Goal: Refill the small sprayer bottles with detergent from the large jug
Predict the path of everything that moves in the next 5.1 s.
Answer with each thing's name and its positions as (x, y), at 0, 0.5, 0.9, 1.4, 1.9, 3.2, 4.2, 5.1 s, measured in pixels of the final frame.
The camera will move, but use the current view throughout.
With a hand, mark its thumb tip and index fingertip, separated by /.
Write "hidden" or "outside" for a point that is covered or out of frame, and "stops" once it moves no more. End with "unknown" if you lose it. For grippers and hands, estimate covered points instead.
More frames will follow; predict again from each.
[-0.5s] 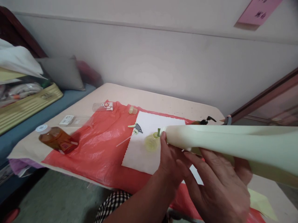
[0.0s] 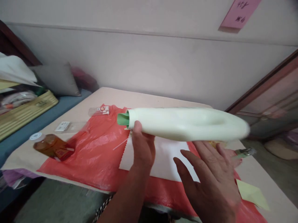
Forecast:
large white detergent jug with green spout: (184, 124) (153, 118) (176, 126) stops
grey and pale green trigger spray head with tube: (134, 131) (134, 131) (134, 131) (134, 131) (134, 130) (145, 124) (136, 117) (135, 117)
left hand: (136, 118)/(143, 110) (151, 116)/(135, 106) (167, 121)/(160, 110) (141, 122)/(139, 121) (136, 136)/(135, 133) (151, 129)/(147, 128) (137, 121)/(140, 121) (136, 121)/(138, 122)
right hand: (177, 156)/(181, 153) (173, 147)/(175, 140) (182, 142)/(179, 137) (185, 144)/(186, 141) (150, 151)/(155, 136) (150, 155)/(154, 137) (147, 151)/(157, 136) (157, 140)/(146, 141)

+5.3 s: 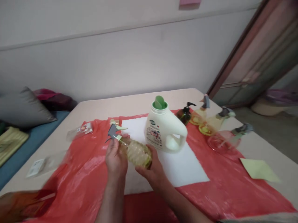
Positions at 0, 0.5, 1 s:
right hand: (141, 160)/(143, 147) (151, 149)/(139, 155) (147, 149)/(139, 162)

